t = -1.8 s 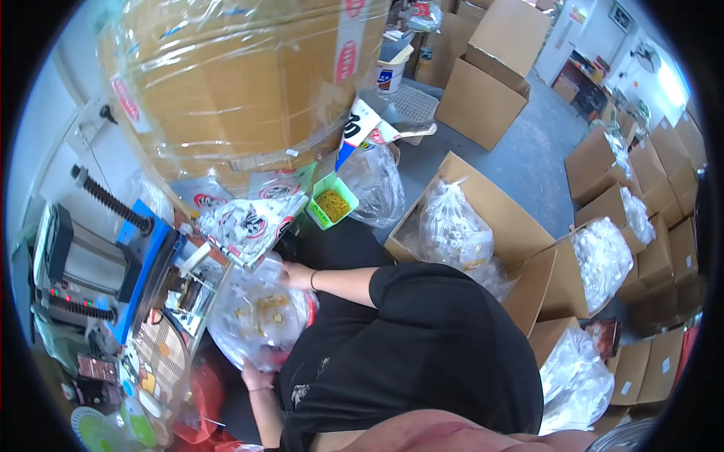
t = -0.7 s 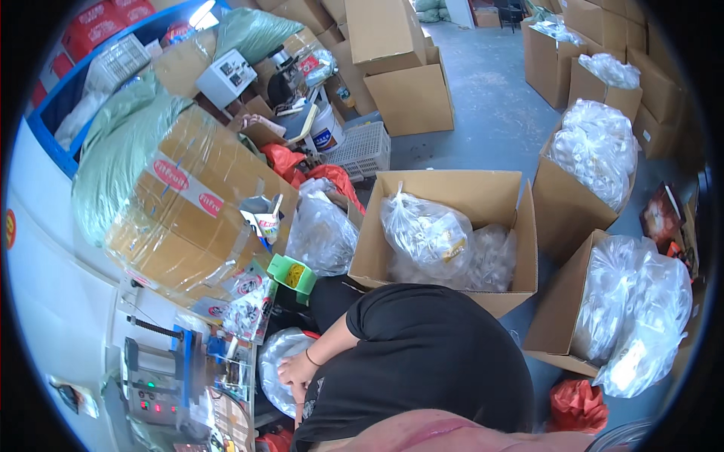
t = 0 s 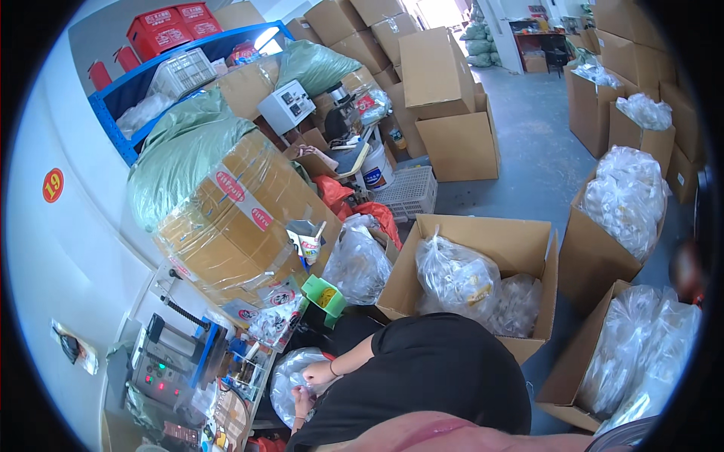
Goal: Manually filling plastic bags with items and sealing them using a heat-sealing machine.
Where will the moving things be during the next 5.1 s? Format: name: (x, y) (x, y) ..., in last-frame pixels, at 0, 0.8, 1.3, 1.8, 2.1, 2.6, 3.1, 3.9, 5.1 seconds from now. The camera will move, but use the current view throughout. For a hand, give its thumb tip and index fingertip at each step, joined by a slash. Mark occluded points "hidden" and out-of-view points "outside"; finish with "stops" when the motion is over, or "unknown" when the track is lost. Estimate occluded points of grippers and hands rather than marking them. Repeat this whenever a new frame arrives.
large clear bag filled with pouches: (299, 382) (305, 381) (306, 385) (306, 388) (308, 390) (312, 396) (314, 393) (293, 362) hidden
red plastic basin: (331, 355) (331, 355) (331, 355) (331, 355) (331, 355) (331, 355) (331, 355) hidden (335, 383)
large empty clear plastic bag: hidden hidden hidden hidden hidden hidden hidden (277, 397) (326, 392)
left hand: (305, 388)/(299, 382) (309, 395)/(303, 393) (310, 399)/(315, 401) (317, 396)/(318, 394) (309, 400)/(313, 399) (316, 403)/(313, 400) (319, 408)/(317, 414) (297, 400)/(313, 391) (306, 421)/(314, 422)
right hand: (309, 384)/(311, 384) (308, 396)/(311, 399) (320, 387)/(324, 386) (314, 397)/(311, 393) (313, 399)/(311, 396) (317, 404)/(315, 405) (322, 399)/(327, 399) (238, 341)/(235, 338) (342, 356)/(343, 346)

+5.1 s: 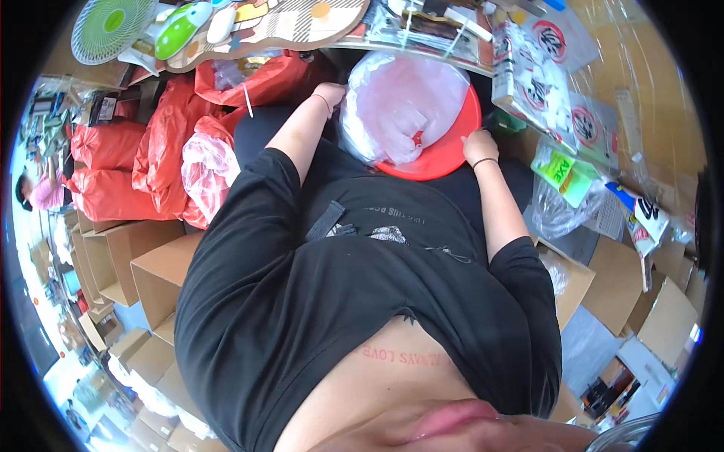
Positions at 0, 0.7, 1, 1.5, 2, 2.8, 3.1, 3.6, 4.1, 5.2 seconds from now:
red plastic basin: (421, 124) (419, 124) (419, 124) (422, 119) (417, 118) (418, 113) (413, 115) (405, 91) stops
large empty clear plastic bag: (402, 104) (393, 101) (404, 115) (410, 110) (401, 111) (398, 105) (393, 107) (386, 83) stops
red sack with clear plastic liner: (210, 172) (210, 172) (210, 172) (210, 172) (210, 172) (210, 172) (210, 172) (210, 172) (224, 190) (247, 173)
left hand: (347, 86)/(348, 96) (409, 136)/(409, 129) (364, 178)/(367, 169) (349, 148)/(350, 153) (396, 78)/(394, 67) (319, 25)/(315, 28) outside (242, 144)/(239, 145) (257, 185)/(244, 181) (229, 150)/(228, 147)
right hand: (464, 138)/(476, 136) (413, 118)/(402, 107) (468, 186)/(460, 176) (462, 158)/(464, 159) (463, 93)/(471, 74) (464, 114)/(480, 102) (463, 119)/(481, 106) (472, 136)/(476, 121) (363, 146)/(355, 135) (276, 120)/(271, 122)

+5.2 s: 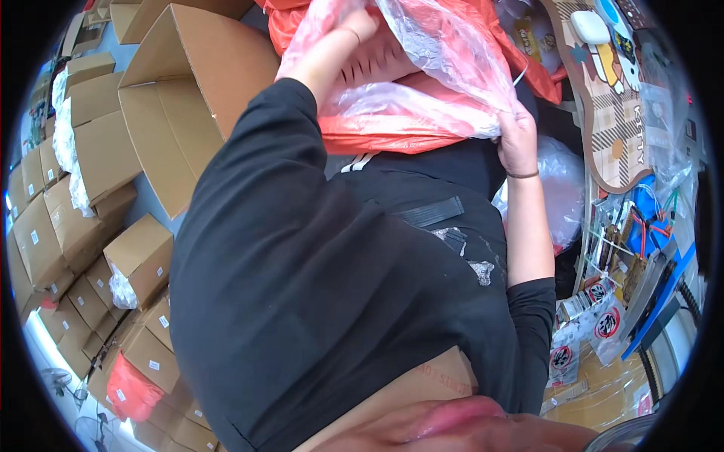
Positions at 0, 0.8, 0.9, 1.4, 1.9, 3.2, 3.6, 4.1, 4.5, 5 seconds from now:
red sack with clear plastic liner: (407, 73) (411, 89) (393, 88) (410, 91) (420, 93) (433, 83) stops
stack of pouches with grey labels: hidden hidden hidden hidden hidden (521, 283) (518, 288) (529, 281) (497, 298) (467, 297)
left hand: (407, 23)/(407, 18) (362, 87)/(357, 88) (355, 73)/(349, 79) (380, 61)/(374, 48) (383, 71)/(371, 51) (533, 244)/(545, 199) (524, 229)/(532, 209) (493, 254)/(523, 236) (471, 300)/(519, 262) (474, 315)/(500, 286)
right hand: (503, 119)/(496, 109) (477, 125)/(474, 115) (474, 124)/(471, 112) (480, 131)/(482, 117) (482, 131)/(486, 118) (565, 319)/(564, 246) (551, 332)/(560, 307) (509, 329)/(520, 304) (495, 324)/(517, 289) (494, 299)/(488, 277)

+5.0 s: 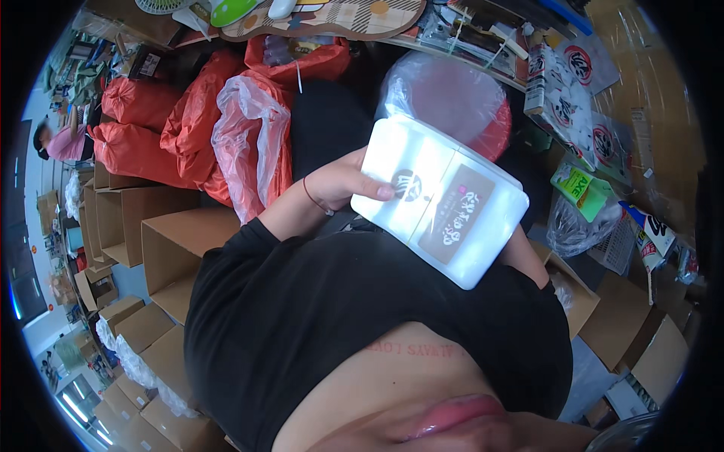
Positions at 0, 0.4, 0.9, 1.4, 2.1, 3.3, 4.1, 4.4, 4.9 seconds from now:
red sack with clear plastic liner: (252, 141) (252, 141) (252, 141) (252, 141) (252, 141) (264, 150) (307, 161) (311, 167) (309, 169)
stack of pouches with grey labels: (439, 201) (415, 149) (433, 152) (396, 113) outside outside stops
left hand: (391, 190)/(417, 159) (372, 161)/(400, 128) (381, 149)/(408, 119) (378, 132)/(375, 76) outside (263, 163)/(261, 167) (311, 182)/(311, 189) (319, 190)/(317, 195) (311, 185)/(307, 189)
right hand: (480, 178)/(456, 175) (493, 141)/(470, 134) (509, 132)/(492, 133) (462, 118)/(454, 134) (476, 165)/(479, 173) (439, 141)/(447, 148) (355, 124)/(366, 125) (357, 123)/(371, 125) (362, 125)/(373, 125)

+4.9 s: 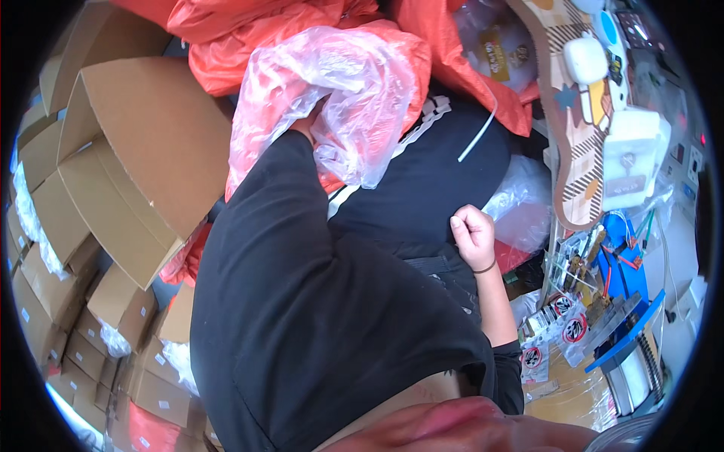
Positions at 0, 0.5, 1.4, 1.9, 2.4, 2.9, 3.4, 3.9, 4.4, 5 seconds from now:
red sack with clear plastic liner: (328, 107) (314, 89) (308, 96) stops
thin stack of pouches with grey labels: hidden hidden (484, 341) (534, 385) hidden hidden hidden hidden hidden hidden
stack of pouches with gold labels: hidden hidden (488, 315) (501, 342) (492, 352) (485, 380) (456, 383) (452, 380) (460, 364) (487, 351)
left hand: (316, 130)/(308, 126) (297, 108)/(285, 101) (487, 322)/(494, 295) (491, 349)/(511, 312) (487, 359)/(509, 321) (443, 390)/(506, 354) (441, 373)/(486, 325) (436, 389)/(483, 360) (448, 375)/(489, 348) (480, 347)/(518, 317)
right hand: (452, 216)/(458, 225) (452, 211)/(458, 219) (506, 353)/(515, 331) (521, 404)/(535, 395) (482, 370)/(499, 370) (496, 376)/(505, 348) (480, 392)/(494, 365) (481, 379)/(486, 344) (510, 356)/(501, 341) (492, 355)/(500, 335)

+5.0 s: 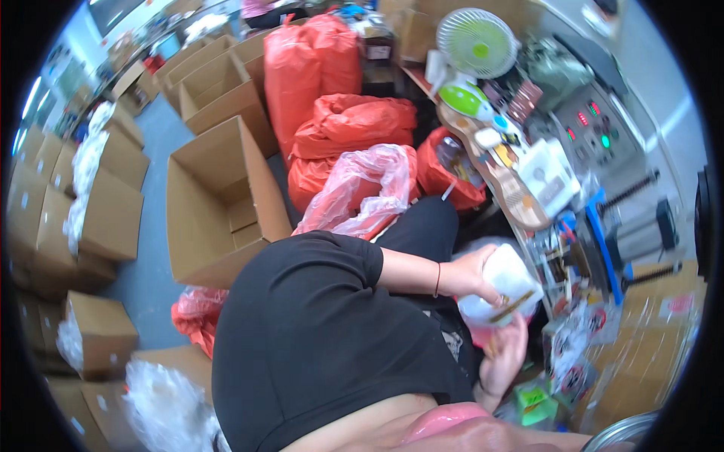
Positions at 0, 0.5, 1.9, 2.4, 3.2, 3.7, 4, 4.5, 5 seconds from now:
stack of pouches with gold labels: (500, 288) (483, 279) (539, 179) (538, 174) (523, 188) stops
single clear pouch with gold label: hidden hidden hidden hidden (504, 216) (530, 280) (533, 304) (533, 307) (528, 315)
left hand: (495, 300)/(509, 261) (466, 267)/(479, 256) (522, 170)/(526, 143) (529, 196)/(542, 179) (501, 221)/(514, 214) (521, 277)/(518, 274) (526, 303)/(521, 306) (531, 305)/(525, 311) (525, 314)/(520, 319)
right hand: (517, 328)/(516, 313) (561, 382)/(552, 382) (532, 405)/(537, 403) (548, 394)/(552, 393) (566, 328)/(573, 317) (565, 303)/(566, 299) (572, 294)/(569, 291) (564, 298)/(561, 299) (565, 306)/(563, 303)

